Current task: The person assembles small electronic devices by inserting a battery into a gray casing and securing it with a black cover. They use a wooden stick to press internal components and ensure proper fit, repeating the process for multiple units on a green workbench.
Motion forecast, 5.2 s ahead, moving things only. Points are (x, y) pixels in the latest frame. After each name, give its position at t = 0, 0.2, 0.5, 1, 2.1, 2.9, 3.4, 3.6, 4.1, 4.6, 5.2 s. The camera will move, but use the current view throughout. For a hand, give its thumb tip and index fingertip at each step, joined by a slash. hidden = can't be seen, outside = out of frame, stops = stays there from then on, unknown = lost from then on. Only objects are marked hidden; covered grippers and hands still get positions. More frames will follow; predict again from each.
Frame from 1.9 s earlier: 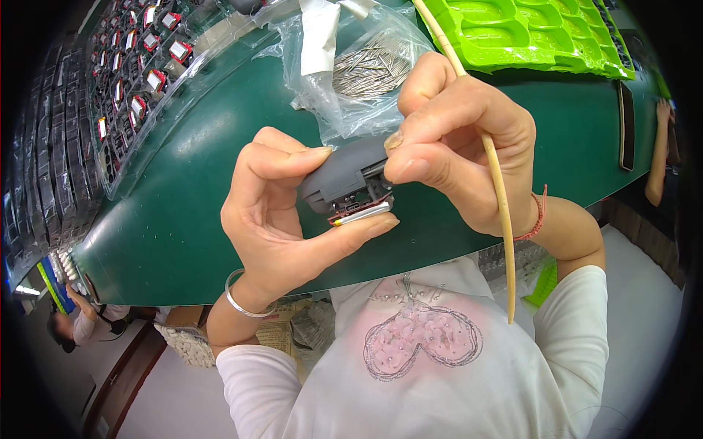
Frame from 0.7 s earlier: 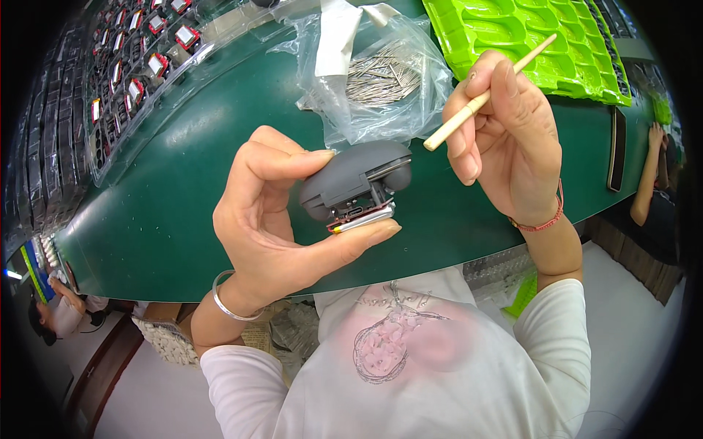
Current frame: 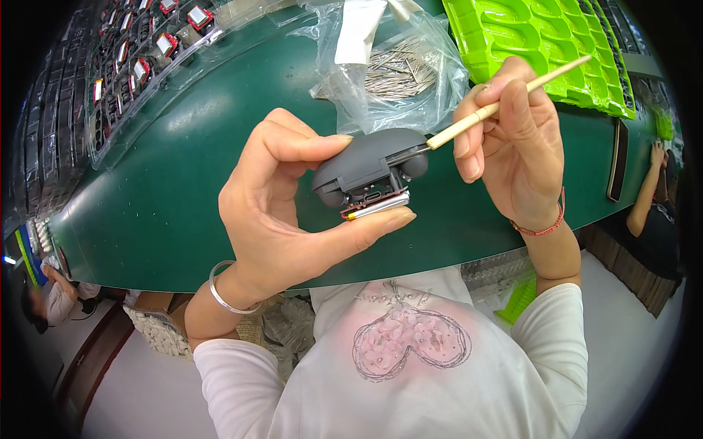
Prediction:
wooden stick: (507, 101) (515, 106) (492, 112) (486, 115) (498, 132) (504, 115) (504, 199) (478, 206) (460, 201) (486, 179) (485, 195)
gray earbud case assembly with lid: (369, 171) (371, 169) (371, 167) (368, 165) (370, 162) (400, 257) (368, 174) (367, 175) (376, 183) (396, 134) (394, 148)
left hand: (385, 219)/(343, 148) (385, 214)/(347, 148) (384, 211)/(342, 143) (373, 203)/(335, 146) (373, 203)/(339, 145) (404, 279)/(365, 240) (381, 212)/(339, 155) (375, 208)/(340, 165) (357, 205)/(359, 191) (357, 185)/(347, 132) (348, 181)/(330, 122)
right hand: (525, 76)/(481, 92) (513, 99)/(474, 111) (509, 83)/(472, 102) (505, 88)/(465, 106) (512, 126)/(480, 131) (516, 94)/(468, 101) (408, 199)/(380, 178) (393, 218)/(374, 187) (391, 220)/(365, 183) (396, 178)/(388, 139) (399, 178)/(406, 154)

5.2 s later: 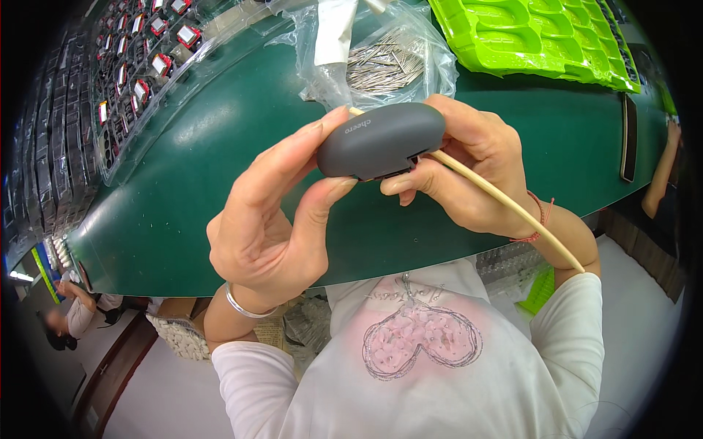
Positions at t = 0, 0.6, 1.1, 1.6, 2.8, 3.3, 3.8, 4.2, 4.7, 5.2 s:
wooden stick: (481, 182) (474, 183) (473, 186) (486, 185) (482, 200) (468, 203) (463, 204) (461, 202) (471, 201) (459, 190)
gray earbud case assembly with lid: (381, 142) (370, 141) (368, 142) (376, 142) (350, 175) (221, 1) (218, 10) stops
earbud case insert with battery: (188, 37) (188, 37) (188, 37) (188, 37) (188, 37) (188, 37) (188, 37) (188, 37) (165, 50) (353, 135)
left hand: (337, 179)/(310, 124) (349, 183)/(316, 110) (347, 182)/(298, 105) (340, 167)/(297, 111) (352, 194)/(347, 111) outside/(201, 2) (207, 8)/(185, 16) (192, 39)/(176, 61) (168, 60)/(163, 68) (331, 153)/(326, 136)
right hand: (390, 172)/(394, 147) (381, 181)/(404, 154) (382, 189)/(400, 159) (389, 190)/(375, 141) (379, 207)/(386, 175) (385, 197)/(383, 184) (380, 198)/(383, 190) (382, 195)/(377, 186) (386, 192)/(389, 186) (389, 199)/(396, 147)

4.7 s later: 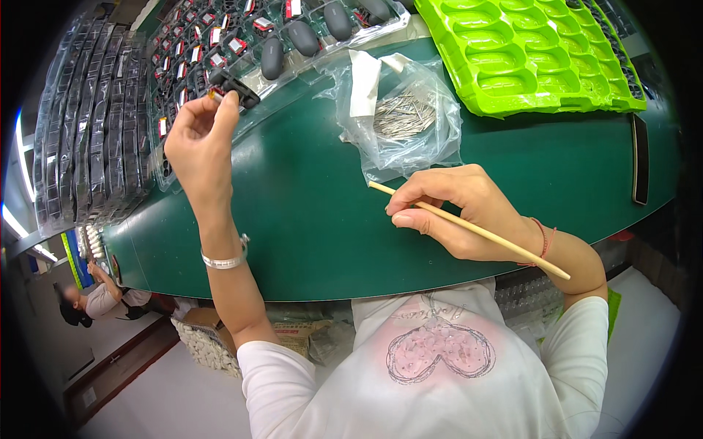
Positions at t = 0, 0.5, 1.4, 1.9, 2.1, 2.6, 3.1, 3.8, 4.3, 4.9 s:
wooden stick: (470, 226) (457, 215) (459, 201) (459, 203) (458, 198) (458, 195) (462, 193) (482, 188) (481, 189) (476, 186)
earbud case insert with battery: (232, 90) (376, 172) (383, 161) (390, 169) (389, 166) (384, 174) (378, 176) (385, 179) (383, 185) (390, 193)
left hand: (232, 97)/(226, 102) (360, 185)/(358, 173) (361, 188)/(356, 170) (369, 190)/(366, 149) (371, 189)/(364, 140) (377, 195)/(365, 136) (379, 204)/(357, 143) (383, 199)/(367, 153) (386, 210)/(368, 177) (398, 229)/(371, 181)
right hand: (402, 217)/(405, 213) (404, 223)/(408, 182) (409, 203)/(416, 173) (412, 221)/(407, 184) (413, 215)/(407, 176) (415, 211)/(405, 171) (424, 193)/(402, 163) (437, 165)/(413, 160) (434, 165)/(410, 165) (429, 184)/(410, 159)

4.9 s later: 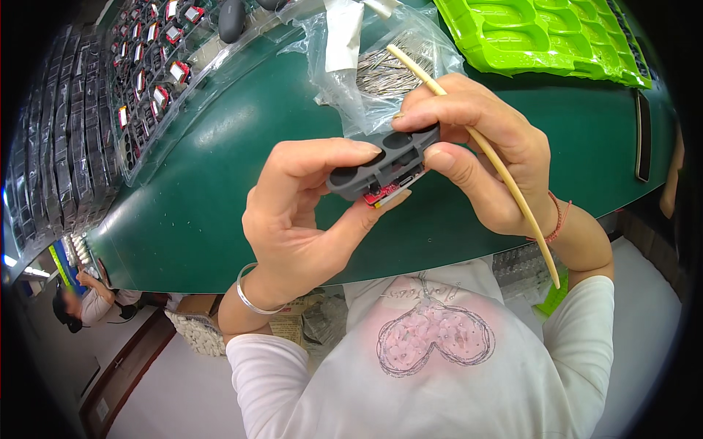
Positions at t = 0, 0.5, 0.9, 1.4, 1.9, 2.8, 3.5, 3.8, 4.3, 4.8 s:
wooden stick: (492, 156) (491, 147) (491, 150) (491, 150) (492, 150) (494, 152) (498, 161) (487, 173) (558, 50) outside
earbud case insert with battery: (383, 165) (385, 164) (382, 165) (387, 167) (388, 164) (380, 150) (376, 154) (367, 180) (313, 149) (337, 138)
left hand: (393, 207)/(357, 151) (396, 209)/(363, 154) (398, 206)/(352, 158) (378, 188)/(355, 170) (379, 191)/(353, 167) (383, 193)/(343, 133) (381, 193)/(327, 130) (394, 229)/(335, 153) (297, 158)/(298, 100) (339, 148)/(321, 87)
right hand: (433, 152)/(407, 121) (434, 148)/(409, 120) (430, 153)/(407, 118) (425, 167)/(421, 138) (430, 158)/(420, 132) (425, 151)/(415, 111) (427, 152)/(415, 120) (414, 168)/(404, 146) outside unknown

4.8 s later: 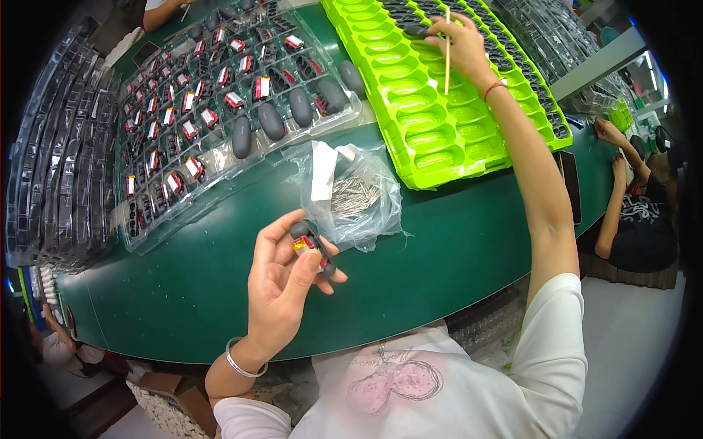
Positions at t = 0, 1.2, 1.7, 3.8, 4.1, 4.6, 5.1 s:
wooden stick: (447, 52) (427, 245) (424, 244) (508, 80) (526, 79) (444, 225) (424, 241)
earbud case insert with battery: (312, 248) (290, 247) (315, 264) (361, 281) (359, 274) (290, 255) (309, 261)
gray oval case lid: (417, 30) (365, 254) (365, 262) (542, 186) stops
gray oval case lid: hidden hidden hidden (493, 63) (496, 47) (370, 205) (358, 233)
left hand: (314, 255)/(301, 212) (288, 252)/(274, 206) (315, 260)/(333, 256) (365, 294)/(358, 252) (363, 292)/(356, 251) (307, 282)/(284, 234) (330, 289)/(299, 241)
right hand: (429, 41)/(431, 31) (378, 265)/(370, 230) (381, 276)/(372, 232) (499, 73)/(499, 63) (506, 62)/(509, 53) (388, 219)/(406, 203) (377, 246)/(391, 228)

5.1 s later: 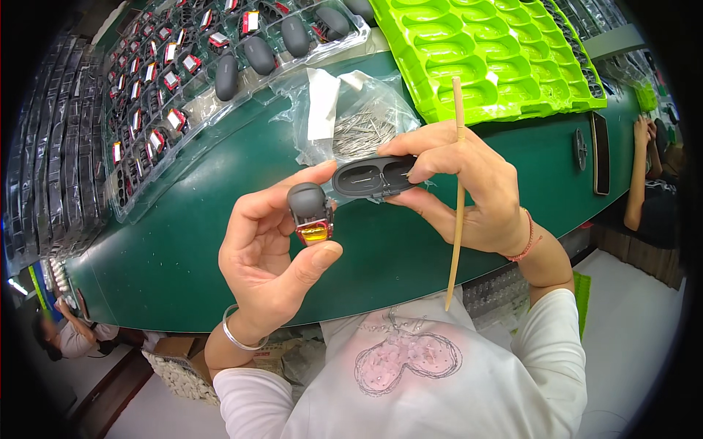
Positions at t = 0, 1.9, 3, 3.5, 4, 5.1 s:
wooden stick: (460, 193) (437, 222) (433, 228) (432, 225) (429, 235) (416, 236)
earbud case insert with battery: (311, 213) (349, 218) (352, 226) (354, 229) stops
gray oval case lid: (376, 177) (385, 205) (381, 211) (380, 209) (373, 211) (358, 212)
left hand: (338, 250)/(299, 187) (336, 231)/(350, 184) (332, 244)/(345, 199) (346, 264)/(340, 200) (351, 256)/(337, 226) (371, 250)/(342, 207)
right hand: (399, 195)/(420, 172) (390, 231)/(373, 168) (387, 242)/(368, 177) (390, 238)/(373, 184) (389, 244)/(361, 189) (378, 239)/(360, 191)

